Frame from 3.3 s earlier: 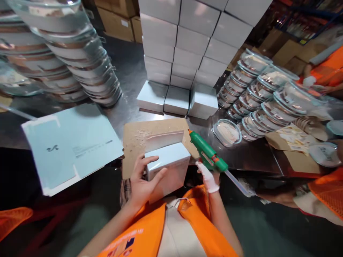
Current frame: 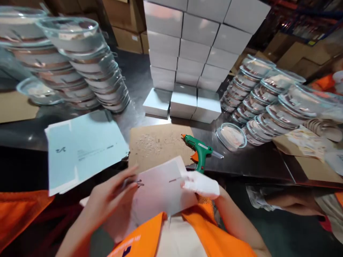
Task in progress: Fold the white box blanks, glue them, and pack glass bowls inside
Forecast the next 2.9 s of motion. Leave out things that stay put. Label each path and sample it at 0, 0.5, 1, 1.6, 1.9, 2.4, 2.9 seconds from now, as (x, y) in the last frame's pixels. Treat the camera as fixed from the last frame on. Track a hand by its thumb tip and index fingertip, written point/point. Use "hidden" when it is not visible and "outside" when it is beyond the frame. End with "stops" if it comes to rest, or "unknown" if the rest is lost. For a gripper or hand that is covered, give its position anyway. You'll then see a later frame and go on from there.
green hot glue gun: (199, 148) (199, 148) (199, 148) (199, 149) (218, 142) (186, 177) (206, 160)
white cardboard box: (153, 194) (155, 185) (179, 175) (162, 172) (165, 174) (174, 164) (167, 170)
left hand: (137, 188)/(140, 172) (143, 195)/(143, 173) (166, 197)/(163, 180) (149, 174)/(148, 166) (154, 171)/(152, 164) (169, 171)/(168, 163) (160, 174)/(157, 166)
right hand: (177, 185)/(174, 190) (196, 193)/(192, 170) unknown

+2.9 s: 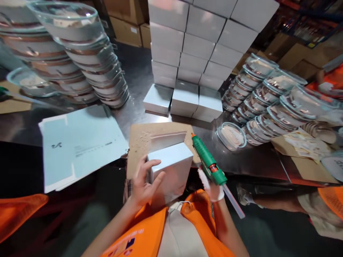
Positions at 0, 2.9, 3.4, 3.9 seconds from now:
green hot glue gun: (208, 158) hidden (204, 148) (204, 148)
white cardboard box: (169, 168) (161, 143) (164, 147) (166, 151)
glass bowl with lid: (232, 136) (210, 148) hidden hidden
left hand: (161, 171)/(158, 164) (156, 153)/(137, 138) unknown
right hand: (197, 166)/(197, 168) (219, 167)/(225, 153) (222, 160)/(212, 135) (187, 148)/(191, 139)

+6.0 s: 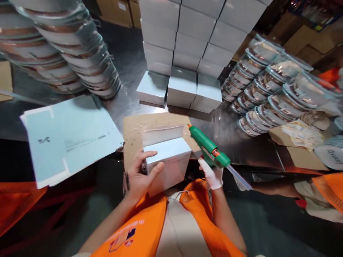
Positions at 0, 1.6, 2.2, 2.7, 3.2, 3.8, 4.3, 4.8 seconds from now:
green hot glue gun: (209, 146) (191, 132) stops
white cardboard box: (166, 161) (151, 137) (152, 78) stops
white cardboard box: (71, 137) (71, 137) (71, 137) (70, 134) (150, 163) (166, 183) (174, 179) (181, 174)
left hand: (162, 162)/(155, 155) (89, 119)/(108, 114) (68, 132)/(37, 140) (59, 124)/(24, 133) (132, 163)/(128, 153) (158, 189)/(162, 169) unknown
right hand: (197, 155)/(198, 156) (165, 158)/(158, 154) (153, 117)/(151, 100) (184, 158)/(181, 147) (182, 149)/(181, 135) unknown

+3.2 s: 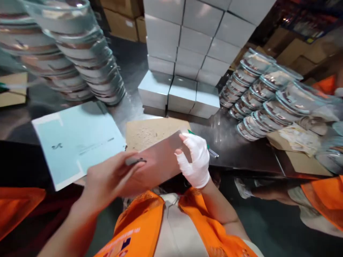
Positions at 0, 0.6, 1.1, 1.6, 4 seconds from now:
green hot glue gun: (192, 133) (192, 133) (192, 133) (192, 133) (196, 144)
white cardboard box: (153, 166) (167, 187) (175, 182) (183, 178) (167, 169)
left hand: (136, 165)/(132, 156) (159, 193)/(164, 173) unknown

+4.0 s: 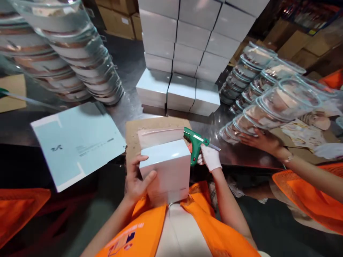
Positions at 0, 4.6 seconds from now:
green hot glue gun: (195, 141) (187, 130)
white cardboard box: (166, 168) (167, 152)
left hand: (153, 169)/(145, 159) (153, 167)/(139, 155)
right hand: (199, 141)/(195, 150) (181, 149)/(194, 134)

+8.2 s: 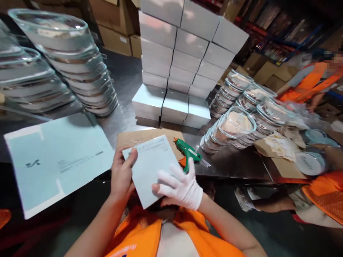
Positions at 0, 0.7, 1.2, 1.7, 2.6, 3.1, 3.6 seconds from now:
white cardboard box: (153, 168) (202, 100) (202, 99) (203, 103) stops
white cardboard box: (60, 158) (60, 158) (105, 173) (153, 190) (141, 199) (168, 185) (151, 182)
left hand: (139, 147)/(134, 149) (100, 151)/(37, 138) unknown
right hand: (161, 195)/(158, 181) (201, 112)/(202, 101) (197, 116)/(205, 100) (185, 165)/(179, 159) (190, 190)/(185, 176) (178, 183)/(182, 166) (188, 164)/(194, 165)

